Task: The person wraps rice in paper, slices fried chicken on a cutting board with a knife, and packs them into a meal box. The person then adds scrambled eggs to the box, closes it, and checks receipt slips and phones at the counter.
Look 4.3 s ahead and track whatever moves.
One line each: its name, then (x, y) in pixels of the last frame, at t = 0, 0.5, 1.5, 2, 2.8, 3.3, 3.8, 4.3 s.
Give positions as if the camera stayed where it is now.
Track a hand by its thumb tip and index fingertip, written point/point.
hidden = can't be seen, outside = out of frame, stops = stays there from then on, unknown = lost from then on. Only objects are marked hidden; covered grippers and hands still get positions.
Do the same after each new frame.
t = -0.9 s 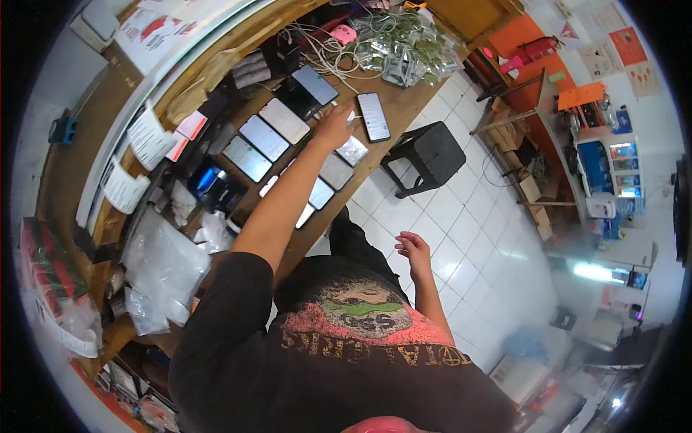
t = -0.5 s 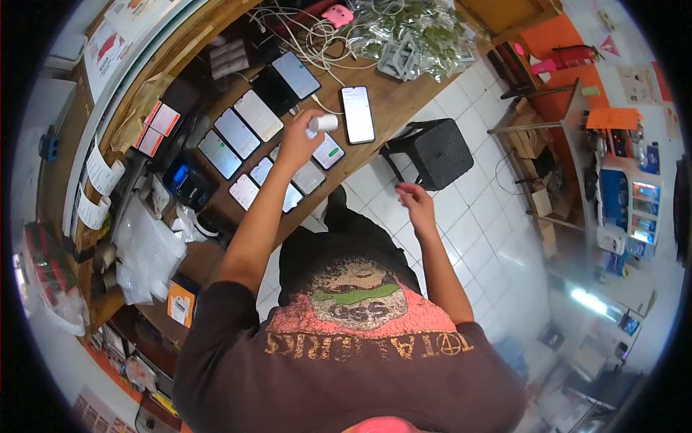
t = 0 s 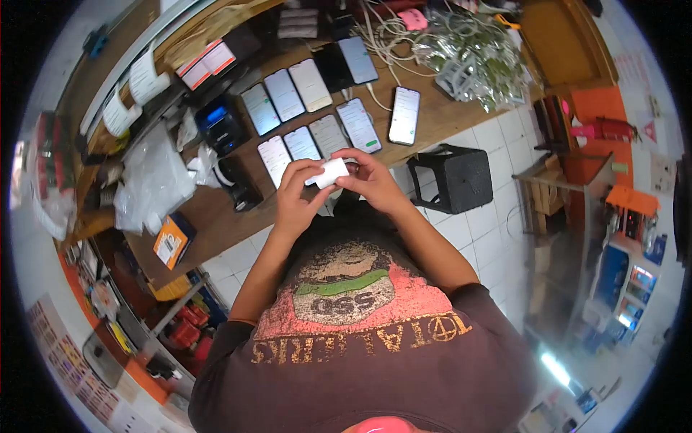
white receipt paper roll: (332, 171) (282, 190) (284, 218) (274, 224) (261, 209) (262, 194) (246, 207) (244, 206)
left hand: (332, 188)/(322, 174) (284, 207)/(269, 190) (266, 224)/(263, 214) (269, 237)/(268, 225) (257, 227)/(254, 225) (250, 212)/(250, 204) (238, 227)/(234, 216) (238, 226)/(234, 219)
right hand: (340, 183)/(334, 158) (293, 202)/(288, 171) (287, 203)/(278, 191) (273, 199)/(271, 197) (264, 192)/(267, 190) (263, 190)/(274, 176) (249, 212)/(252, 190) (246, 215)/(249, 193)

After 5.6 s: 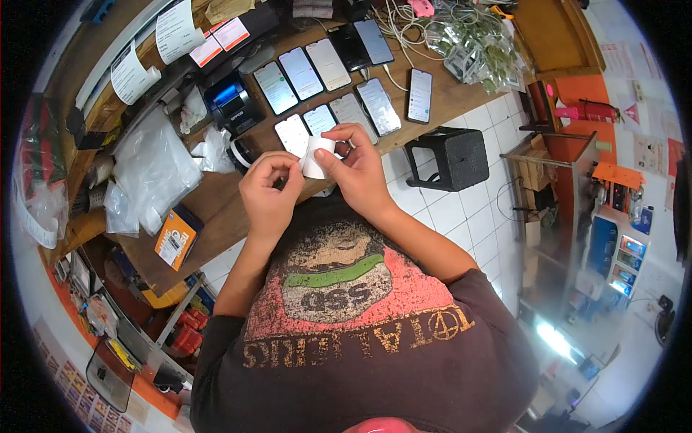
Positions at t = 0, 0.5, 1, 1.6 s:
left hand: (299, 166)/(295, 164) (297, 161)/(296, 161) (289, 159)/(290, 159) (284, 160)/(286, 156)

